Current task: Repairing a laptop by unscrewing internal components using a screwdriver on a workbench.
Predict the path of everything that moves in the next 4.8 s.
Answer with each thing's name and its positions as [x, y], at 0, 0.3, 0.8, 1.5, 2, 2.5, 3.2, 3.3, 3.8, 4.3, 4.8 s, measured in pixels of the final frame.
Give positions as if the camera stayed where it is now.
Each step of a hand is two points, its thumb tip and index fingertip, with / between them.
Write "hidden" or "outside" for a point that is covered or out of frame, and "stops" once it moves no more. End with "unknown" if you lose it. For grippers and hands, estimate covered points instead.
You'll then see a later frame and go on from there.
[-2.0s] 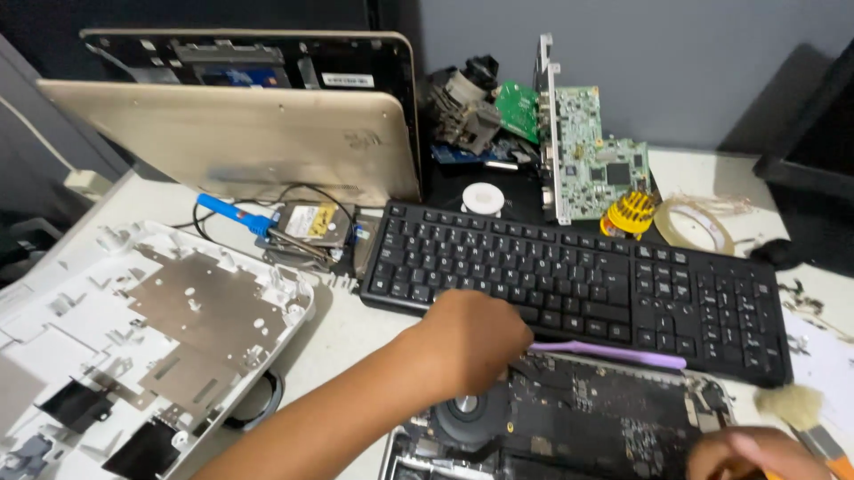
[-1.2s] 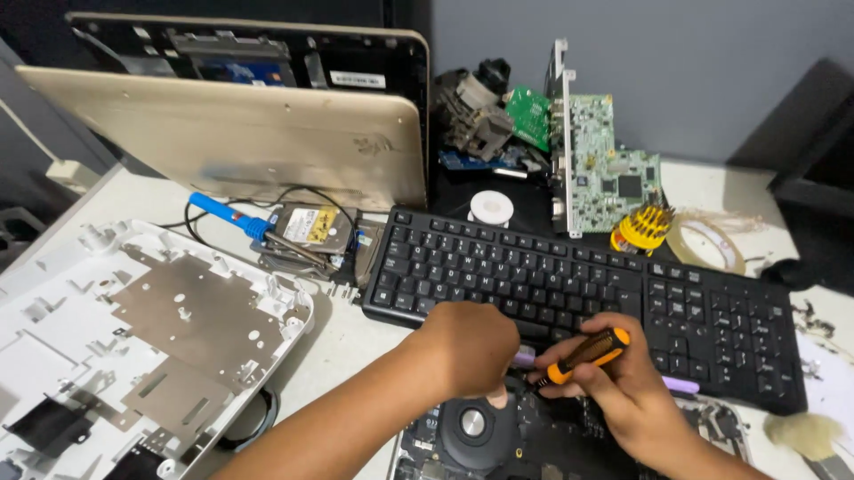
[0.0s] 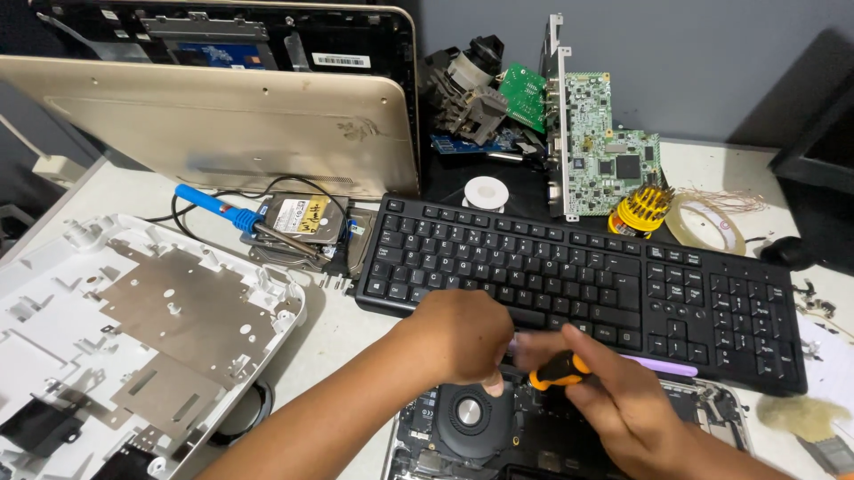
orange and black screwdriver: [556, 372] [558, 383] [573, 390] [565, 395] [572, 398] [566, 391] [577, 388] [566, 394] [590, 376] [582, 383] [568, 390]
right hand: [570, 389]/[555, 333] [582, 401]/[565, 361] [584, 410]/[565, 368] [576, 413]/[582, 377] [596, 420]/[591, 400] [584, 406]/[582, 387] [609, 397]/[593, 376] [593, 416]/[585, 403] [589, 392]/[614, 369] [595, 393]/[595, 360] [584, 410]/[572, 397]

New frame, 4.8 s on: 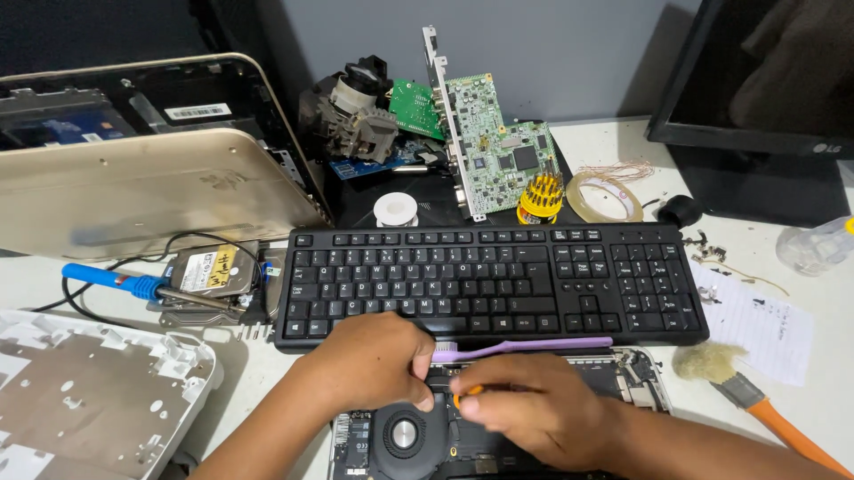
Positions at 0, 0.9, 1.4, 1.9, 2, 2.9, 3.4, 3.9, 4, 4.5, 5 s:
orange and black screwdriver: [467, 393] [469, 385] [471, 380] [476, 410] [472, 408] [484, 382] [472, 386] [475, 388] [479, 403] [500, 356] [582, 288]
right hand: [487, 408]/[468, 400] [467, 408]/[463, 362] [460, 406]/[462, 353] [462, 406]/[458, 395] [459, 414]/[462, 386] [478, 396]/[475, 359] [457, 412]/[450, 377] [455, 410]/[451, 393] [461, 403]/[451, 400] [466, 391]/[469, 357] [565, 358]/[595, 220]

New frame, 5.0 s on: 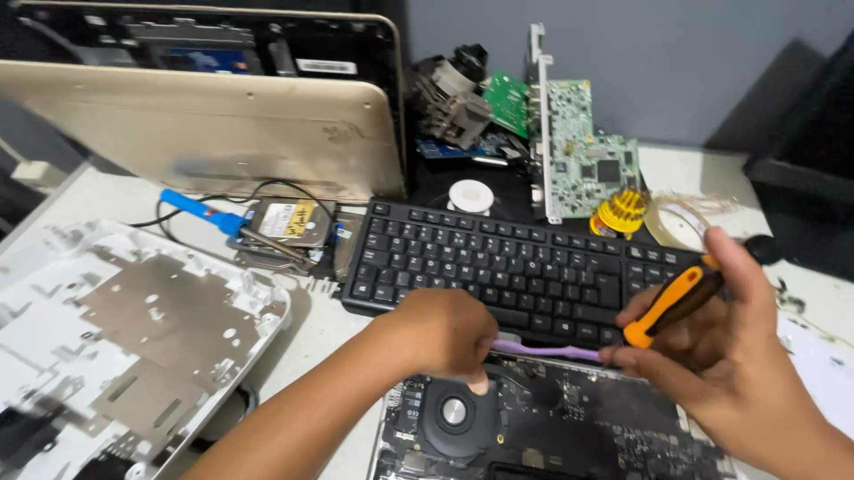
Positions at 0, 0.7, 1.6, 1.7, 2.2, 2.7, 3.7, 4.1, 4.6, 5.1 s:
orange and black screwdriver: [671, 301] [710, 349] [686, 338] [680, 327] [660, 335] [649, 349] [652, 347] [648, 355] [630, 367] [634, 346]
left hand: [482, 390]/[462, 367] [480, 389]/[475, 366] [595, 409]/[603, 372] [595, 410]/[603, 372] [592, 409]/[596, 378] [594, 405]/[597, 375] [594, 411]/[592, 385] [599, 423]/[587, 381] [597, 424]/[578, 389] [599, 421]/[575, 396]
right hand: [637, 368]/[701, 235] [669, 381]/[763, 304] [649, 369]/[729, 291] [640, 359]/[716, 281] [625, 369]/[698, 294] [628, 373]/[686, 319] [618, 379]/[696, 309] [645, 374]/[693, 317] [621, 385]/[654, 349] [623, 375]/[645, 328]

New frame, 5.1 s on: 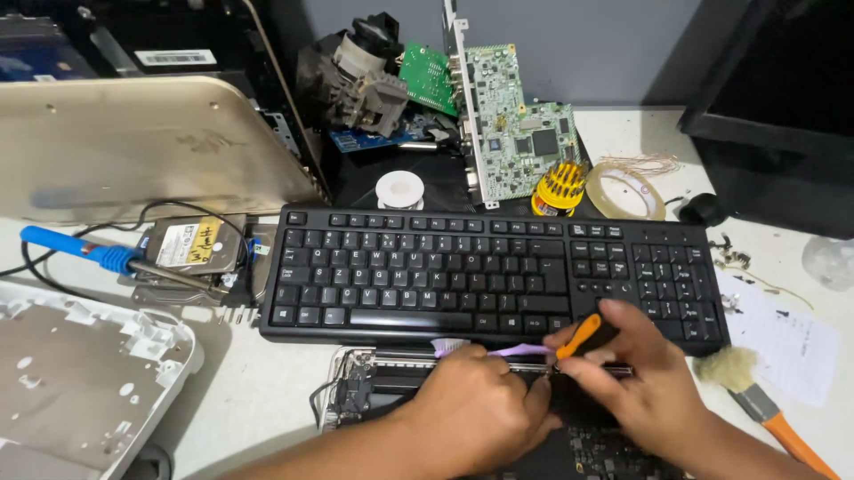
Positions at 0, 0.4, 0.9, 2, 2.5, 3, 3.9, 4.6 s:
orange and black screwdriver: [580, 339] [568, 356] [570, 351] [575, 366] [585, 340] [585, 343] [581, 335] [578, 332]
left hand: [554, 422]/[527, 399] [554, 421]/[519, 402] [549, 425]/[515, 407] [547, 422]/[527, 394] [521, 398]/[516, 402] [534, 376]/[523, 392] [545, 369]/[528, 379] [551, 407]/[527, 396]
right hand: [572, 371]/[589, 319] [585, 366]/[585, 328] [594, 360]/[572, 307] [605, 383]/[580, 342] [570, 362]/[602, 312] [562, 365]/[601, 304] [559, 358]/[598, 297] [567, 354]/[592, 298]

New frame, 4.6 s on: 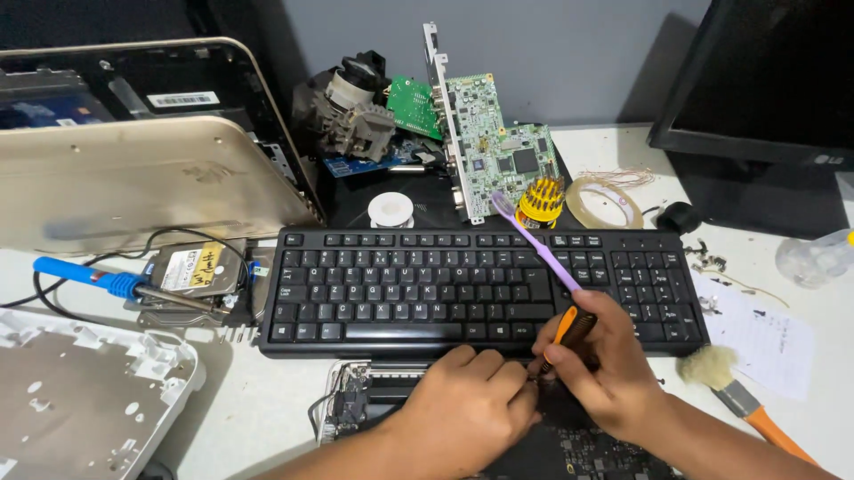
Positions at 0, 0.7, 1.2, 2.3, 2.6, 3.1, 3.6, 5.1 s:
orange and black screwdriver: [564, 333] [567, 341] [570, 332] [591, 322] [569, 327] [561, 353] [569, 340] [566, 357]
left hand: [542, 407]/[519, 397] [541, 407]/[514, 406] [547, 437]/[518, 400] [549, 436]/[522, 401] [544, 438]/[521, 397] [546, 433]/[526, 391] [544, 430]/[524, 394] [540, 424]/[534, 391]
right hand: [556, 356]/[575, 301] [558, 363]/[575, 311] [549, 357]/[584, 296] [563, 351]/[608, 285] [548, 358]/[581, 287] [573, 377]/[577, 329] [591, 351]/[585, 313] [611, 362]/[575, 331]

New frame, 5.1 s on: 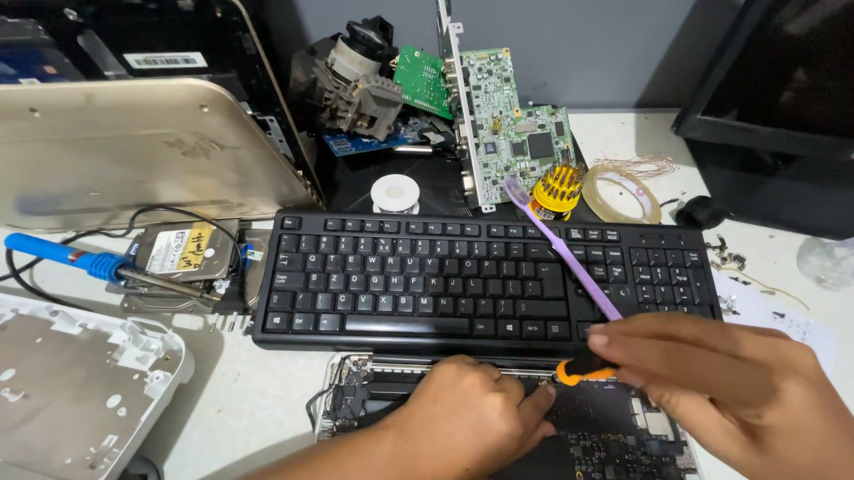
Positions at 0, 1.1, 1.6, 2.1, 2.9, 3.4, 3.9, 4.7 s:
orange and black screwdriver: [587, 368] [620, 312] [721, 328] [706, 333] [710, 348] [711, 355] [700, 359] hidden
left hand: [549, 430]/[543, 395] [546, 432]/[530, 404] [541, 419]/[553, 382] [546, 412]/[548, 380] [548, 408]/[552, 377] [548, 407]/[549, 377] [550, 405]/[548, 379] [544, 417]/[544, 384]
right hand: [636, 375]/[599, 341] [585, 358]/[638, 262] [675, 365]/[759, 274] [659, 376]/[738, 292] [749, 370]/[724, 324] [752, 368]/[741, 333] [734, 373]/[726, 348] [681, 385]/[701, 388]

